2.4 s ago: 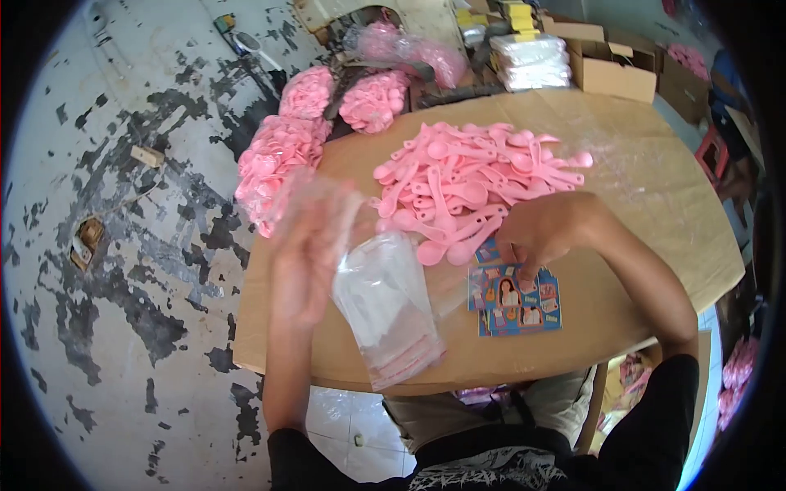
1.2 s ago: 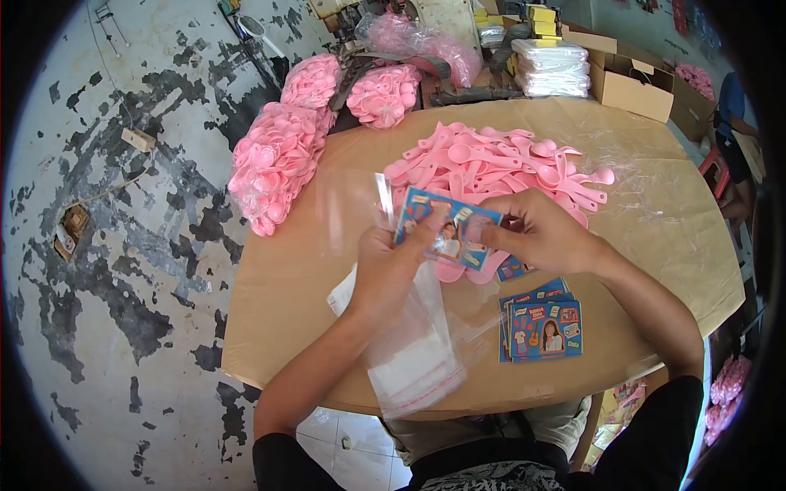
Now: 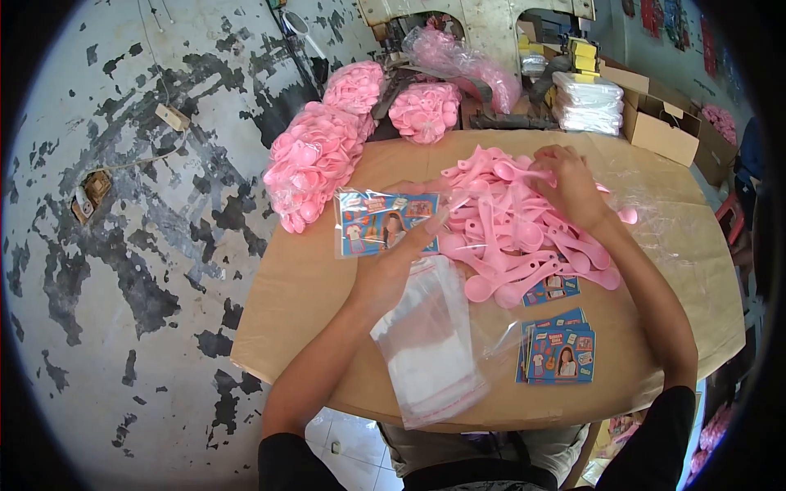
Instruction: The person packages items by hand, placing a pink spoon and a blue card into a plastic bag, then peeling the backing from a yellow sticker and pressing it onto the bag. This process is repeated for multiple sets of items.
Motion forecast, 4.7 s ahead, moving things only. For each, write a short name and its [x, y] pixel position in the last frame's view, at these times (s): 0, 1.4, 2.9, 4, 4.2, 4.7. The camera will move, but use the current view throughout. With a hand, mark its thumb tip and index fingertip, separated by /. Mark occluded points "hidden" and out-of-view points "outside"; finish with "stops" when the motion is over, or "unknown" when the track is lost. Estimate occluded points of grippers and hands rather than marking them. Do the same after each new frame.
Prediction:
clear plastic bag: [399, 222] [501, 291] [512, 330] [518, 321] stops
blue picture card with yellow back: [388, 223] [505, 306] [507, 353] [512, 346] [512, 357] [517, 350]
pink plastic spoon: hidden [486, 266] [506, 314] [508, 312] [511, 323] [513, 315]
left hand: [434, 219]/[422, 187] [521, 299]/[528, 272] [498, 285]/[508, 256] [499, 279]/[503, 238] [505, 288]/[511, 247] [500, 285]/[499, 237]
right hand: [532, 181]/[534, 169] [531, 183]/[522, 163] [520, 257]/[525, 239] [519, 248]/[524, 226] [538, 196]/[537, 185] [527, 260]/[524, 232]

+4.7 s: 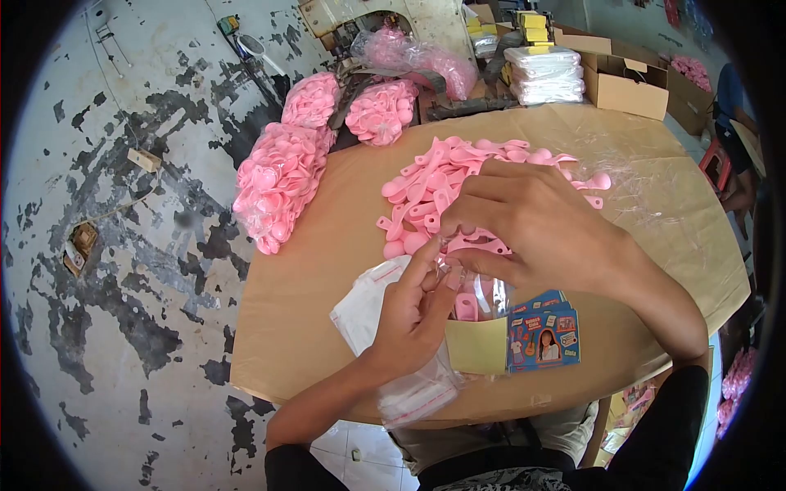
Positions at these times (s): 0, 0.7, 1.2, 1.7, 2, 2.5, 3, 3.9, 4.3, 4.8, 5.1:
clear plastic bag: [476, 319] [476, 310] [481, 304] [461, 296] [453, 301] [462, 292] [463, 299] [459, 316] [468, 312] [601, 337] hidden
blue picture card with yellow back: [476, 345] [478, 337] [478, 322] [462, 300] [452, 307] [461, 294] [462, 302] [459, 316] [468, 313] [601, 341] hidden
pink plastic spoon: [467, 309] [462, 307] [475, 282] [451, 250] [445, 257] [450, 245] [451, 255] [451, 261] [459, 261] [588, 292] hidden
left hand: [453, 279]/[447, 230] [445, 276]/[440, 225] [452, 267]/[465, 249] [415, 240]/[442, 225] [412, 243]/[440, 224] [426, 249]/[442, 224] [430, 255]/[443, 236] [415, 266]/[438, 260] [433, 274]/[436, 267] [393, 276]/[391, 242] [404, 294]/[402, 279]
right hand: [468, 252]/[460, 224] [500, 152]/[496, 153] [615, 101]/[607, 85] [469, 248]/[456, 240] [462, 264]/[447, 245] [474, 237]/[455, 224] [476, 241]/[453, 235] [496, 253]/[469, 261] [511, 239]/[490, 250] [611, 302]/[601, 287] [643, 313]/[640, 300]

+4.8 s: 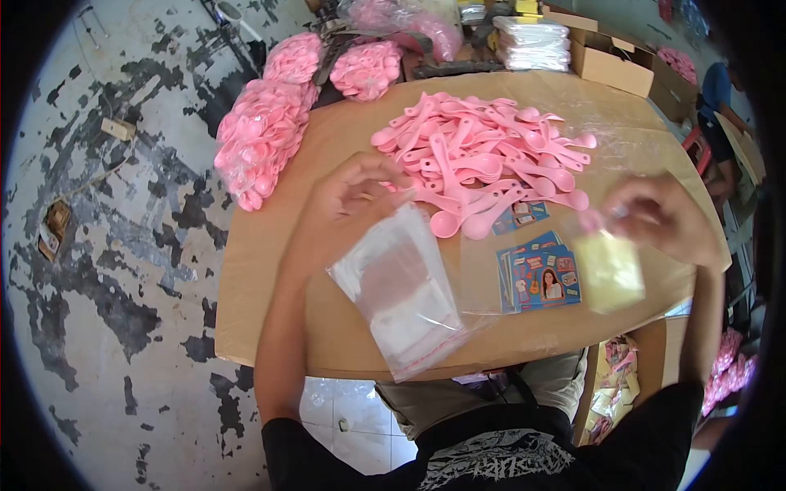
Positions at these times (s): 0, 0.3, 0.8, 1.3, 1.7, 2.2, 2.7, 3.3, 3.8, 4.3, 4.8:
clear plastic bag: hidden [404, 291] [429, 278] [449, 186] [433, 183] [427, 184] [484, 215] [434, 189] [399, 173] [416, 182] [437, 110]
blue picture card with yellow back: [545, 280] [545, 280] [546, 278] [537, 199] [519, 200] [507, 204] [489, 225] [403, 196] [376, 177] [397, 188] [433, 124]
pink plastic spoon: hidden hidden hidden hidden hidden hidden hidden hidden [553, 150] [465, 173] [470, 113]
left hand: [402, 206]/[398, 173] [409, 230]/[405, 215] [484, 223]/[465, 220] [447, 152]/[462, 151] [460, 178]/[458, 162] [465, 180]/[458, 162] [514, 207]/[501, 165] [467, 209]/[454, 158] [429, 179]/[408, 126] [439, 180]/[434, 136] [426, 165]/[434, 143]
right hand: [615, 233]/[605, 218] [640, 251]/[636, 240] [528, 265]/[524, 237] [546, 184]/[540, 192] [530, 205]/[525, 202] [525, 220]/[514, 215] [521, 228]/[507, 222] [532, 172]/[536, 168] [571, 133]/[557, 135] [510, 185]/[495, 170] [506, 66]/[498, 73]

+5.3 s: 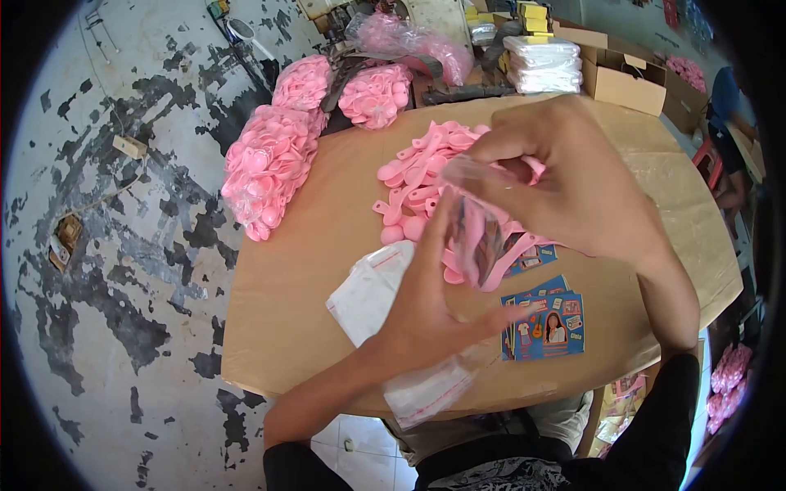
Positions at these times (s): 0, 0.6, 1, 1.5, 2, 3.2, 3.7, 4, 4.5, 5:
clear plastic bag: [474, 227] [492, 268] [466, 266] [457, 268] [482, 294] [481, 270] [483, 274] [487, 270] [480, 281] [493, 299]
blue picture card with yellow back: [476, 243] [496, 294] [469, 297] [455, 301] [482, 316] [480, 286] [483, 287] [487, 288] [480, 292] [493, 307]
pink plastic spoon: [472, 236] [499, 264] [477, 268] [477, 280] [501, 273] [498, 250] [499, 250] [503, 245] [495, 246] [499, 253]
left hand: [507, 297]/[454, 194] [468, 261]/[485, 223] [425, 231]/[434, 200] [420, 229]/[436, 193] [461, 256]/[478, 230] [462, 238]/[481, 232] [465, 239]/[484, 230] [461, 237]/[481, 221] [455, 227]/[470, 209] [470, 249]/[480, 226]
right hand: [472, 168]/[475, 169] [468, 202]/[448, 172] [455, 212]/[439, 191] [472, 198]/[469, 181] [485, 147]/[488, 142] [619, 135]/[605, 130] [650, 139]/[643, 116] [615, 147]/[597, 133] [498, 264]/[484, 242] [507, 249]/[492, 240]

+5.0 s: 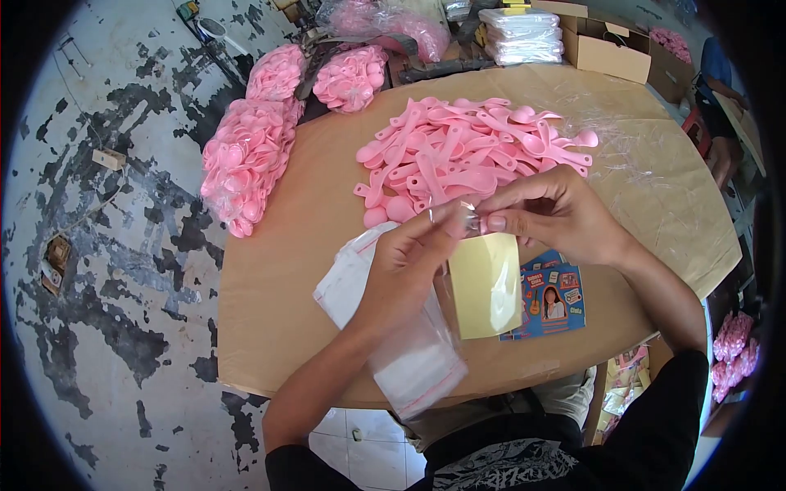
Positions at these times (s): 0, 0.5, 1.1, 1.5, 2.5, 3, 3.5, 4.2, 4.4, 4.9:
blue picture card with yellow back: [485, 286] [481, 279] [478, 289] [488, 269] hidden hidden hidden hidden hidden hidden
clear plastic bag: hidden hidden hidden hidden [402, 327] [403, 327] [408, 292] [363, 190] [350, 190] [342, 195]
blue picture card with yellow back: [549, 301] [549, 301] [549, 301] [549, 301] [549, 301] [549, 301] [549, 301] [503, 207] [497, 202] [488, 210]
left hand: [455, 225]/[465, 200] [445, 232]/[466, 225] [437, 233]/[450, 239] [475, 271]/[450, 235] [372, 362]/[371, 343] [386, 370]/[394, 349] [422, 277]/[443, 245] [402, 194]/[408, 183] [382, 189]/[394, 183] [398, 191]/[397, 177]
right hand: [495, 223]/[478, 213] [518, 218]/[502, 224] [525, 225]/[501, 237] [518, 226]/[502, 199] [412, 324]/[440, 305] [426, 305]/[433, 299] [460, 280]/[462, 271] [538, 218]/[534, 215] [526, 211]/[520, 210] [516, 222]/[500, 215]

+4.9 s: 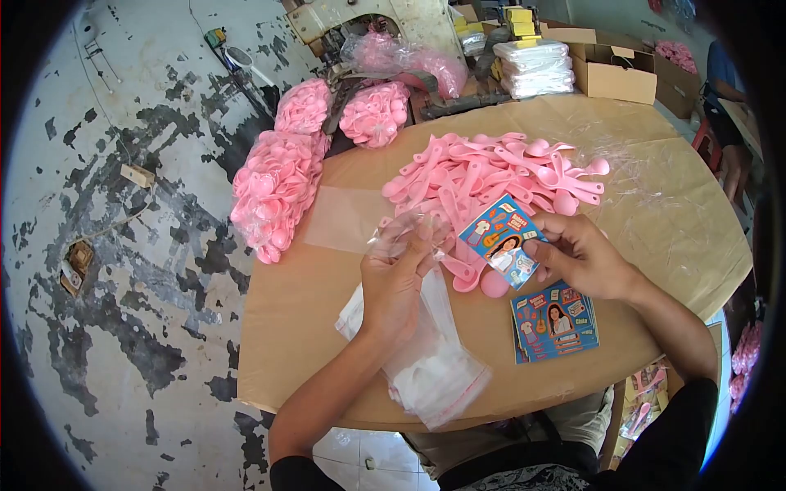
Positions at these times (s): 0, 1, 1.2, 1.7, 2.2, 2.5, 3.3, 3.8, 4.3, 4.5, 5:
clear plastic bag: [371, 226] [474, 269] [500, 296] [436, 266] [378, 241] [376, 249] [370, 255] [378, 236] [555, 173] [480, 256] [496, 297]
blue picture card with yellow back: [505, 241] [460, 272] [465, 300] [402, 267] [365, 241] [369, 243] [369, 251] [364, 240] [559, 195] [543, 241] [503, 325]
pink plastic spoon: hidden hidden hidden [575, 184] [558, 184] [484, 251] [430, 237] [427, 233] [556, 175] [481, 264] [511, 274]
left hand: [422, 223]/[421, 211] [453, 256]/[473, 218] [511, 292]/[496, 235] [476, 280]/[456, 223] [398, 231]/[394, 189] [400, 239]/[409, 194] [399, 248]/[429, 201] [381, 260]/[454, 216] [407, 240]/[415, 191] [493, 298]/[482, 237] [485, 285]/[496, 251]
right hand: [530, 250]/[516, 244] [517, 287]/[502, 281] [511, 297]/[505, 287] [578, 190]/[579, 183] [578, 181]/[572, 188] [513, 229]/[499, 238] [446, 227]/[456, 221] [458, 199]/[465, 201] [530, 123]/[536, 124] [472, 209]/[475, 208] [471, 241]/[448, 212]

